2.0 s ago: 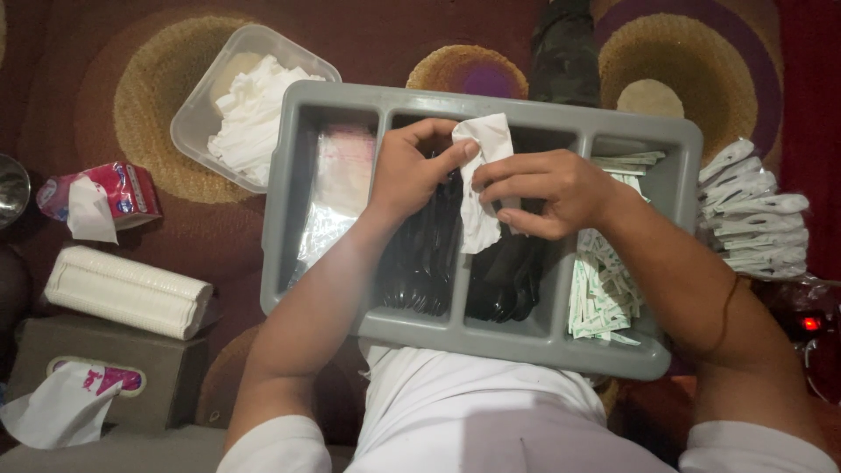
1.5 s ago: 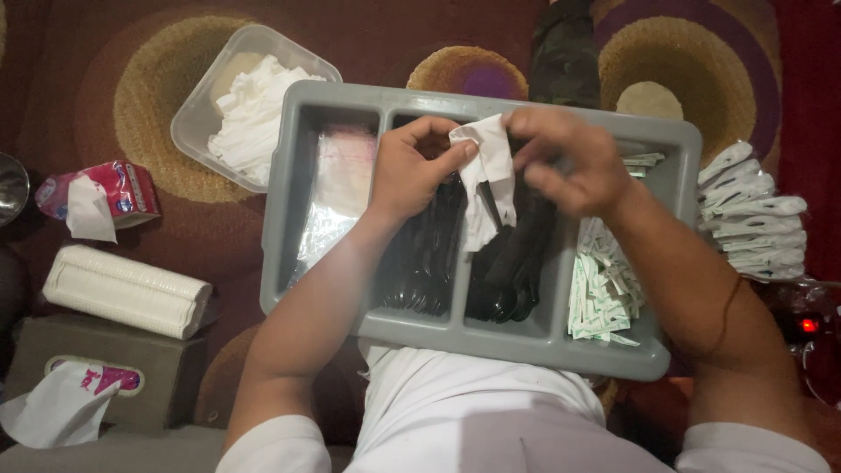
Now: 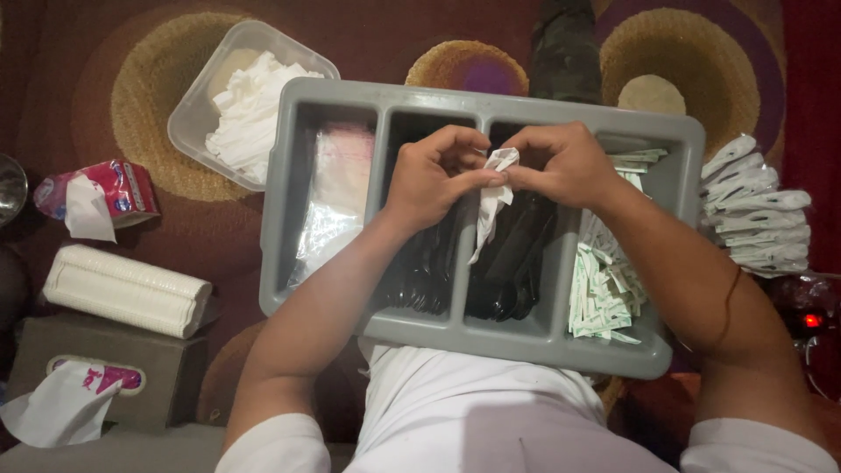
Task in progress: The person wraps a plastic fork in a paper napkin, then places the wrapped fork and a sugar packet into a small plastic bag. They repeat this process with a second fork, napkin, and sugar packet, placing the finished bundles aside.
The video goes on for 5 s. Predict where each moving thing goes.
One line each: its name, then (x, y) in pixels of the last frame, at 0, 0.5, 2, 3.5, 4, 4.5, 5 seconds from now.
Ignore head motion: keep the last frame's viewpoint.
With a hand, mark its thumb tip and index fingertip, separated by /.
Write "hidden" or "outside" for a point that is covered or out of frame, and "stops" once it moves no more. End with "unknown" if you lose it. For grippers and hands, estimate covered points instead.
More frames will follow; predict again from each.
black plastic fork in white napkin: (494, 196) (531, 136) (537, 140) (515, 161) (515, 161) (514, 182) (512, 182)
left hand: (502, 178)/(490, 144) (502, 192)/(495, 161) (496, 183)/(499, 176) (464, 137)/(465, 124) (473, 144)/(473, 136) (481, 157)/(474, 159) (482, 150)/(470, 156)
right hand: (495, 174)/(496, 161) (545, 120)/(542, 114) (561, 110)/(575, 116) (542, 191)/(503, 143) (534, 190)/(498, 141) (532, 204)/(490, 164) (533, 204)/(487, 158)

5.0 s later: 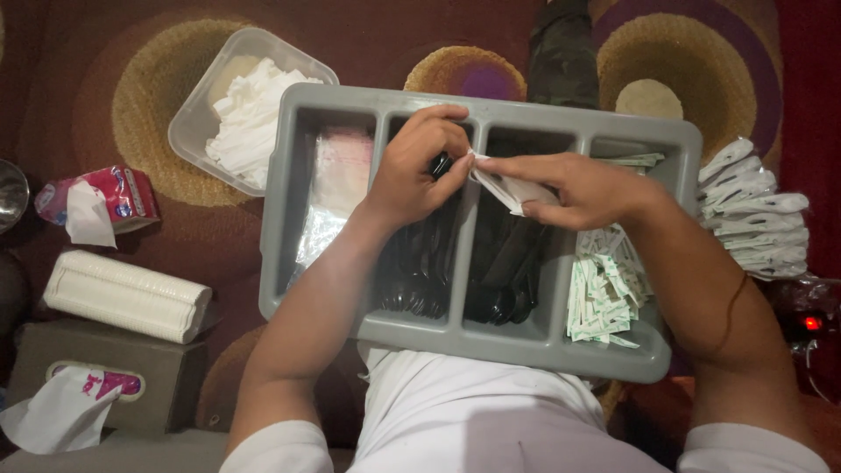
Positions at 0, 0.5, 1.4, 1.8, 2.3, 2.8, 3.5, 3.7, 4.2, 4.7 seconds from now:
black plastic fork in white napkin: (507, 187) (508, 188) (503, 190) (501, 187) (506, 170) (515, 137) (488, 65) (486, 69) (515, 82) (561, 128)
slim white and green paper packet: hidden hidden hidden hidden hidden hidden hidden hidden (583, 148) (531, 176)
left hand: (477, 154)/(465, 161) (472, 151)/(478, 147) (468, 160)/(463, 158) (465, 171)/(459, 171) (466, 180)/(460, 172) (460, 167)/(463, 165) (445, 133)/(442, 128) (444, 133)/(445, 129) (467, 146)/(467, 139) (493, 179)/(501, 168)
right hand: (528, 208)/(483, 163) (524, 206)/(477, 161) (524, 203)/(471, 171) (527, 192)/(474, 179) (534, 166)/(499, 123) (542, 158)/(542, 86) (593, 210)/(617, 206) (612, 196)/(622, 197) (617, 150)/(615, 146) (552, 172)/(557, 172)

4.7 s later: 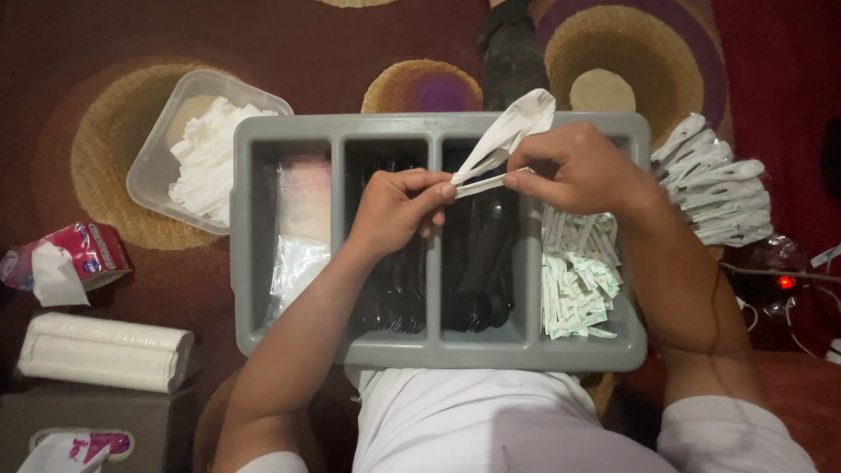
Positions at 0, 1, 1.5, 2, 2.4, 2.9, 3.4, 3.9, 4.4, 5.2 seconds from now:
black plastic fork in white napkin: (507, 134) (503, 149) (485, 108) (508, 120) (173, 83) (176, 105) (123, 122) (423, 67) (432, 75) (425, 98)
slim white and green paper packet: (486, 184) (479, 176) (458, 139) (491, 155) hidden hidden hidden (393, 135) (407, 133) (404, 137)
small clear plastic bag: hidden hidden hidden hidden hidden hidden (282, 248) (436, 153) (413, 162) (548, 61)
left hand: (450, 191)/(457, 179) (448, 189)/(456, 183) (427, 166)/(438, 158) (444, 179)/(455, 178) (170, 96)/(182, 91) (169, 136)/(175, 118) (125, 153)/(138, 135) (367, 164)/(374, 154) (381, 163)/(388, 148) (373, 164)/(380, 163)
right hand: (504, 178)/(510, 177) (498, 167)/(528, 167) (551, 101)/(558, 91) (524, 121)/(528, 110) (399, 203)/(387, 178) (272, 211)/(283, 212) (284, 200)/(284, 196) (430, 144)/(414, 157) (420, 216)/(419, 206) (531, 64)/(556, 53)

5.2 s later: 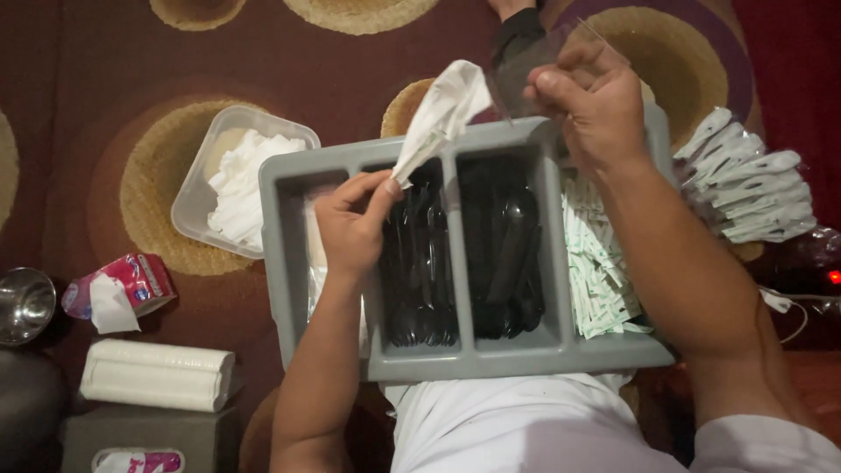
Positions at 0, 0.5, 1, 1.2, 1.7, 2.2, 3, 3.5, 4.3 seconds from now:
black plastic fork in white napkin: (440, 118) (456, 133) (456, 137) (458, 142) (465, 146) (465, 143) (459, 143) (458, 142) (463, 149)
slim white and green paper packet: (422, 155) (435, 165) (436, 167) (437, 171) (444, 174) (447, 170) (437, 172) stops
small clear plastic bag: (555, 74) (553, 73) (558, 75) (557, 78) (550, 79) (540, 87) (553, 75) (535, 82) (513, 114)
left hand: (395, 182)/(401, 181) (402, 188)/(409, 188) (403, 189)/(412, 191) (405, 192)/(412, 192) (412, 193)/(420, 194) (414, 192)/(421, 194) (402, 192)/(410, 192) (407, 190)/(414, 193) (409, 189)/(415, 189)
right hand: (539, 78)/(561, 66) (540, 73)/(562, 57) (538, 75)/(562, 58) (534, 77)/(559, 64) (526, 88)/(548, 68) (512, 106)/(529, 82) (529, 80)/(549, 67) (515, 99)/(530, 77) (495, 139)/(491, 110)

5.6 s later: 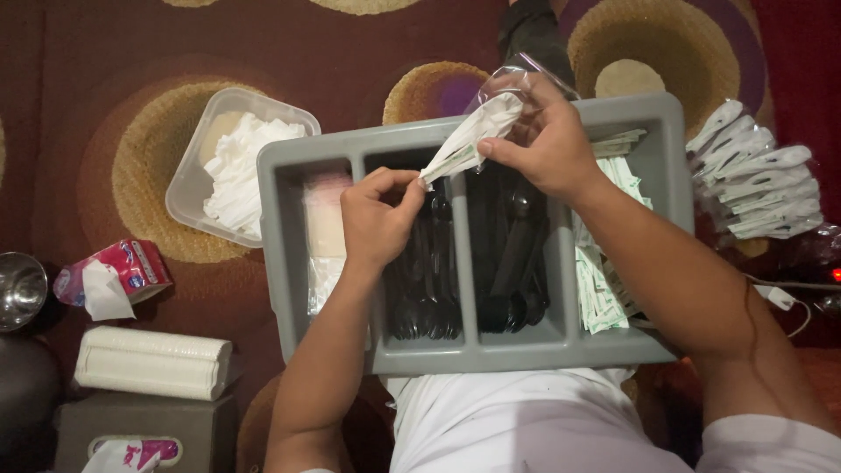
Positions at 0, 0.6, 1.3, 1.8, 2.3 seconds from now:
slim white and green paper packet: (453, 160) (449, 161) (463, 160) (465, 156) (467, 149)
left hand: (420, 181)/(427, 181) (415, 180)/(420, 180) (419, 186)/(439, 168) stops
right hand: (479, 145)/(492, 94) (487, 136)/(491, 97) (499, 116)/(510, 92) (510, 102)/(504, 105) (501, 108)/(496, 102)

